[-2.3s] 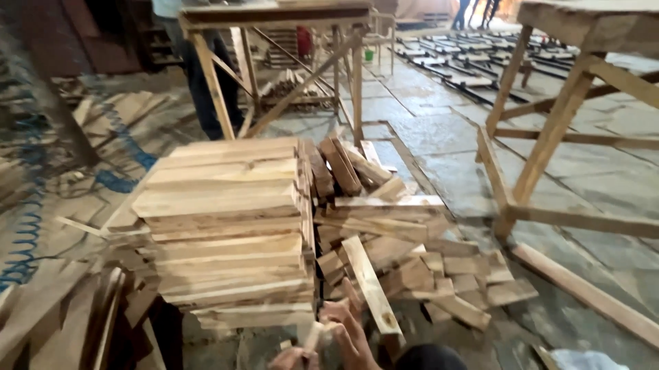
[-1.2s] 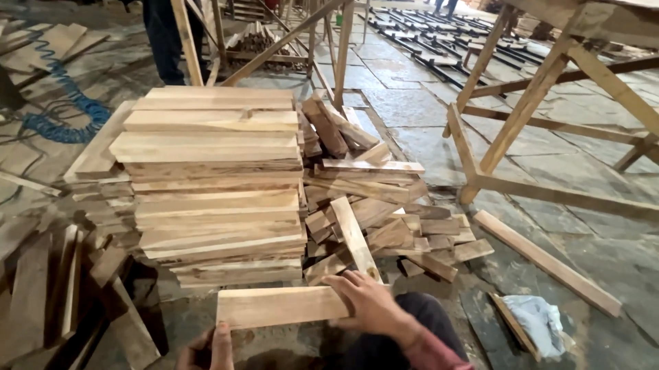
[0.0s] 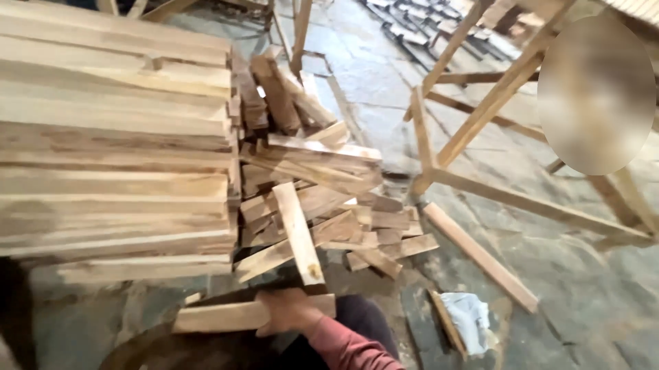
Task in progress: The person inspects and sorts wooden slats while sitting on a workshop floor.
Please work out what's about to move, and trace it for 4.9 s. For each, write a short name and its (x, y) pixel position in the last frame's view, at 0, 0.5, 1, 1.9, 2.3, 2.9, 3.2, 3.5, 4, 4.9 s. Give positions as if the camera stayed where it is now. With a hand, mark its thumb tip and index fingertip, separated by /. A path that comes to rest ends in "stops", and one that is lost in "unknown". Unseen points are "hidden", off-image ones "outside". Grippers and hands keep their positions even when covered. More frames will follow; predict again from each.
pale wooden slat: (254, 313) (259, 306) (264, 311) (266, 313) stops
small brown and silver scraper: hidden hidden hidden (167, 332) (171, 331) (173, 346) (172, 333) (173, 330) (188, 332) (179, 335)
right hand: (260, 334)/(262, 296) (253, 325)/(242, 288) (239, 329)/(239, 286) (224, 326)/(229, 302) stops

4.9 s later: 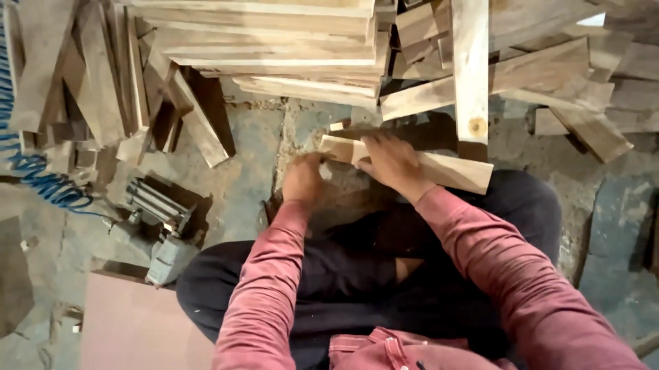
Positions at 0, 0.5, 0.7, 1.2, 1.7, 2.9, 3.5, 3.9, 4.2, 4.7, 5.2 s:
small brown and silver scraper: (321, 157) (321, 149) (338, 158) (333, 162) (351, 157) (309, 150) (318, 159) (326, 162) (328, 163) (310, 150) (316, 148)
left hand: (317, 164)/(325, 154) (321, 155)/(327, 153) (330, 162)/(337, 157) (322, 169)/(335, 160) (346, 163)/(349, 157) (310, 150)/(313, 143) (317, 156)/(321, 149) (318, 164)/(327, 155) (322, 167)/(329, 155) (312, 157)/(311, 151) (317, 151)/(318, 144)
right hand: (359, 162)/(366, 137) (377, 173)/(387, 150) (377, 173)/(386, 148) (377, 175)/(386, 149) (377, 168)/(383, 141) (384, 188)/(387, 149) (381, 185)/(386, 156) (381, 187)/(383, 153) (381, 186)/(384, 157) stops

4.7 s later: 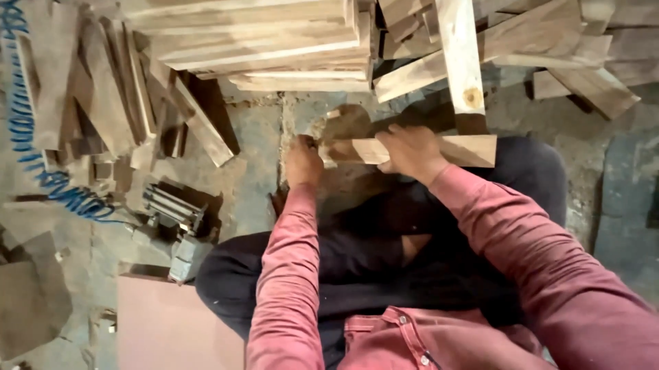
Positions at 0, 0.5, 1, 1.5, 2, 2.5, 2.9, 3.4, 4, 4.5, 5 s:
small brown and silver scraper: (312, 143) (318, 140) (339, 152) (344, 154) (328, 143) (324, 146) (328, 148) (332, 147) (339, 143) (319, 143) (311, 136)
left hand: (314, 149)/(314, 144) (319, 143)/(319, 137) (339, 151)/(341, 140) (344, 161)/(347, 147) (332, 142)/(331, 140) (330, 149)/(332, 145) (331, 149)/(328, 148) (336, 160)/(336, 157) (339, 142)/(338, 138) (324, 144)/(325, 144) (315, 138)/(317, 133)
right hand: (384, 168)/(386, 144) (382, 170)/(385, 144) (383, 171)/(382, 141) (383, 168)/(384, 140) (382, 169)/(382, 140) (382, 172)/(384, 147) (382, 170)/(385, 146) (382, 166)/(384, 144) (383, 168)/(382, 144) (382, 169)/(386, 146) (374, 160)/(385, 139)

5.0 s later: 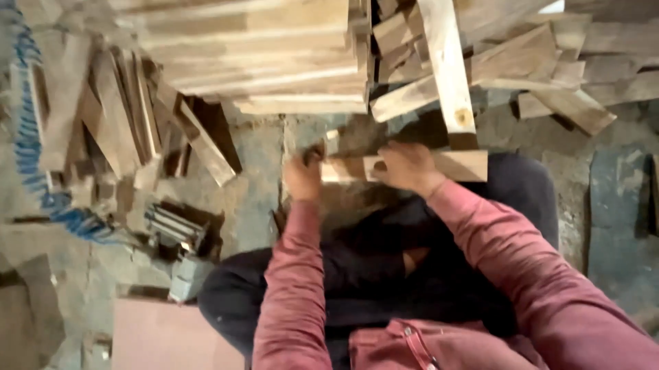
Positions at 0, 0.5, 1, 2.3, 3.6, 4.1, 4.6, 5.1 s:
pale wooden slat: (404, 168) (400, 166) (403, 161) outside outside hidden hidden hidden
pale wooden slat with a round knot: (446, 64) (446, 64) (446, 64) (449, 50) outside hidden hidden hidden
light brown wooden slat: (206, 144) (206, 144) (206, 144) (206, 144) (206, 144) (206, 144) (196, 138) (272, 193)
small brown and silver scraper: (313, 154) (307, 156) (330, 166) (277, 142) (261, 164) (86, 264) (103, 239) (120, 231)
left hand: (317, 157)/(319, 152) (309, 157)/(311, 153) (333, 163)/(329, 160) (276, 147)/(276, 144) (259, 157)/(260, 154) (87, 270)/(84, 260) (101, 247)/(103, 240) (117, 236)/(117, 228)
right hand: (373, 176)/(384, 157) (383, 168)/(382, 165) (387, 167)/(392, 164) (427, 109)/(469, 73) outside (258, 198)/(254, 165) (223, 177)/(218, 129) (328, 182)/(300, 197)

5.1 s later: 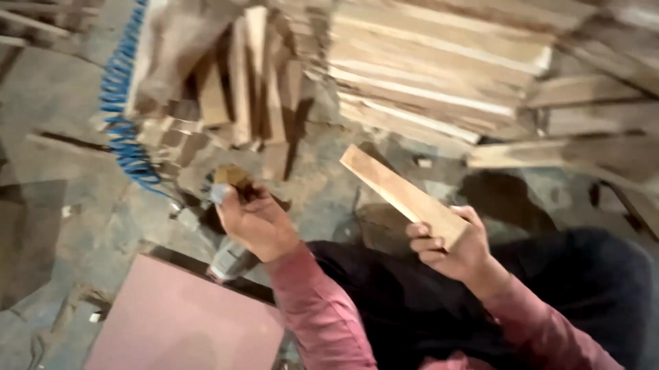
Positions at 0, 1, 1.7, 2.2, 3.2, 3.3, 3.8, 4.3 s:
light brown wooden slat: (404, 197) (477, 238) (475, 234) (491, 226) (502, 224) (497, 220) (489, 226) (494, 232)
small brown and silver scraper: (229, 183) (314, 155) (379, 186) (385, 192) (386, 194) (389, 193) (331, 167) (353, 173)
left hand: (227, 187)/(225, 178) (313, 160)/(305, 153) (377, 187)/(380, 179) (386, 192)/(386, 188) (387, 190)/(388, 187) (389, 193)/(391, 189) (334, 166)/(332, 162) (354, 176)/(359, 168)
right hand: (453, 205)/(415, 211) (537, 252)/(493, 256) (529, 255)/(508, 236) (534, 244)/(521, 224) (535, 243)/(521, 221) (533, 243)/(524, 224) (529, 249)/(513, 236) (529, 282)/(517, 261)

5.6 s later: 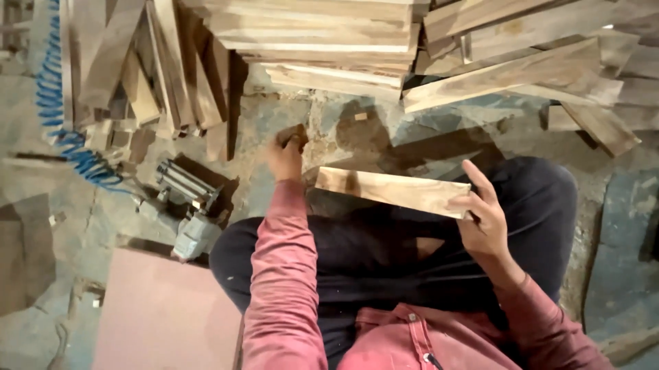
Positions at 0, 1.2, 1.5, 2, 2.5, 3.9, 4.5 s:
light brown wooden slat: (393, 191) (404, 179) (406, 182) (403, 181) (509, 182) hidden hidden
cream wooden slat: hidden hidden hidden hidden hidden (182, 56) (307, 181)
small brown and silver scraper: (291, 137) (330, 166) (325, 165) (328, 165) (299, 150) (224, 150) (165, 172)
left hand: (296, 136)/(296, 130) (328, 167)/(331, 166) (330, 165)/(323, 164) (328, 164)/(327, 164) (308, 149)/(305, 144) (228, 144)/(220, 129) (165, 178)/(159, 167)
right hand: (462, 208)/(449, 202) (462, 189)/(448, 176) (461, 189)/(448, 176) (452, 194)/(443, 180) (606, 217)/(600, 193) (211, 143)/(204, 108) (364, 182)/(335, 177)

